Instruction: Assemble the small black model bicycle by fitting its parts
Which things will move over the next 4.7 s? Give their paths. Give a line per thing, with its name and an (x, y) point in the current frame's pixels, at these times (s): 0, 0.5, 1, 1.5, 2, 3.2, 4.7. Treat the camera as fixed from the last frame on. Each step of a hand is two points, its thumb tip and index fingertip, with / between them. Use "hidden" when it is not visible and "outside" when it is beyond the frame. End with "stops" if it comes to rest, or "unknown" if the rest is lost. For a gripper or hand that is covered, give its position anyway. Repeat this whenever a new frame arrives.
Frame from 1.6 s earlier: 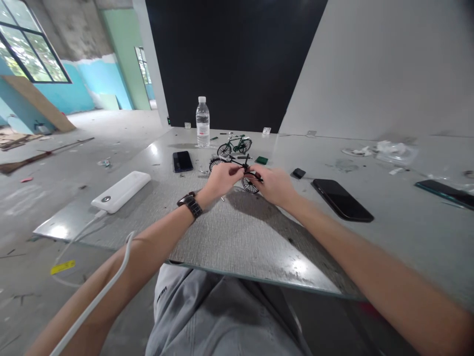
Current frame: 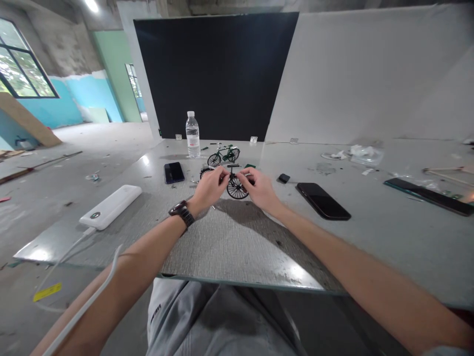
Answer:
left hand: (228, 177)/(230, 180) (234, 177)/(233, 177) (238, 182)/(235, 184) (238, 184)/(235, 186) (241, 186)/(233, 187) (235, 187)/(230, 186) (239, 191)/(234, 184)
right hand: (236, 172)/(238, 178) (236, 175)/(236, 178) (238, 173)/(237, 177) (237, 174)/(237, 177) (238, 172)/(236, 178) (241, 190)/(236, 189) unknown

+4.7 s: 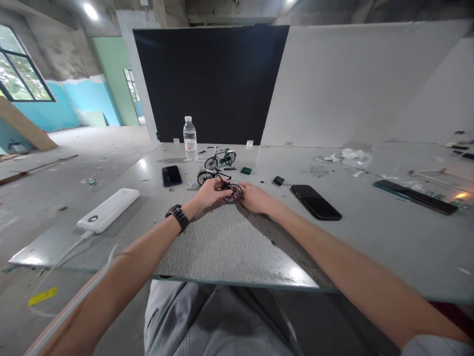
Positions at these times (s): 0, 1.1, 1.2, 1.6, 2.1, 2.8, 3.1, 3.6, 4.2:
black spoked model wheel: (233, 193) (231, 193) (231, 193) (230, 194) (230, 194) (227, 189) (225, 186) (196, 162) (197, 164)
black model fork with handlebar: (223, 183) (222, 183) (222, 183) (221, 184) (221, 184) (217, 179) (214, 177) (183, 161) (185, 164)
left hand: (235, 193)/(230, 187) (233, 192)/(228, 187) (233, 191)/(228, 187) (233, 192)/(229, 187) (233, 191)/(229, 187) (230, 182)/(225, 181) (227, 180)/(222, 178) (192, 159)/(188, 158) (194, 161)/(190, 161)

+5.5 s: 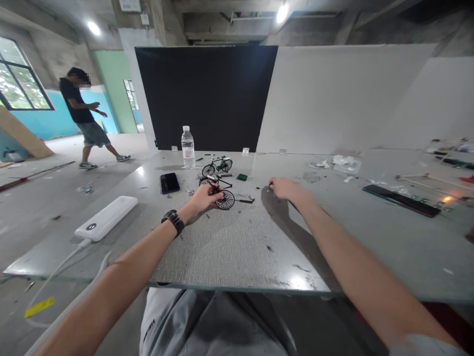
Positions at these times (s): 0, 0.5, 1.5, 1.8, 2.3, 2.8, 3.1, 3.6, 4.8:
black spoked model wheel: (225, 200) (224, 200) (221, 189) (216, 185) (216, 185) (216, 185) (218, 186) (220, 187) (231, 212)
black model fork with handlebar: (215, 189) (215, 189) (208, 182) (203, 179) (204, 180) (204, 180) (205, 180) (206, 182) (216, 189)
left hand: (224, 194)/(222, 192) (225, 194)/(222, 193) (220, 183)/(215, 182) (214, 179)/(210, 177) (214, 180)/(211, 179) (214, 180)/(211, 178) (216, 180)/(211, 179) (217, 182)/(213, 181) (224, 192)/(223, 191)
right hand: (273, 186)/(270, 185) (264, 189)/(258, 185) (266, 189)/(265, 187) (252, 189)/(250, 186) (238, 197)/(238, 198) (207, 216)/(211, 213) (213, 213)/(216, 213) (225, 198)/(221, 200) (244, 188)/(241, 192)

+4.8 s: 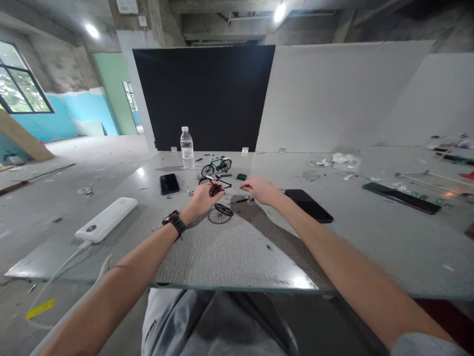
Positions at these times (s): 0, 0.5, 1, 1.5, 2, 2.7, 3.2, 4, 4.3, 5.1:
black model fork with handlebar: (215, 189) (215, 190) (215, 191) (216, 190) (216, 191) (216, 192) (217, 193) (220, 197) (221, 197) (222, 200)
left hand: (223, 192)/(223, 191) (224, 194)/(223, 195) (224, 194)/(223, 195) (224, 194)/(223, 195) (225, 195)/(223, 196) (225, 196)/(224, 198) (226, 197)/(223, 199) (229, 201)/(225, 203) (229, 201)/(225, 204) (230, 204)/(221, 207)
right hand: (243, 188)/(240, 192) (250, 197)/(246, 199) stops

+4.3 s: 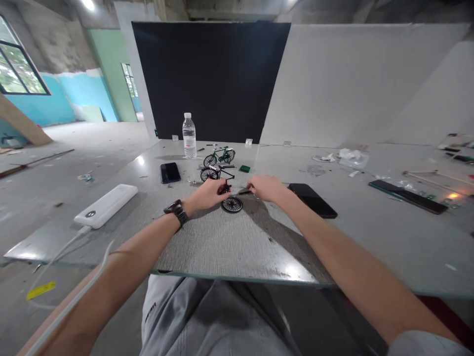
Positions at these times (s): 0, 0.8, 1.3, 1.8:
right hand: (253, 189)/(249, 191) (245, 189)/(243, 187) (244, 190)/(242, 189) (241, 190)/(239, 191)

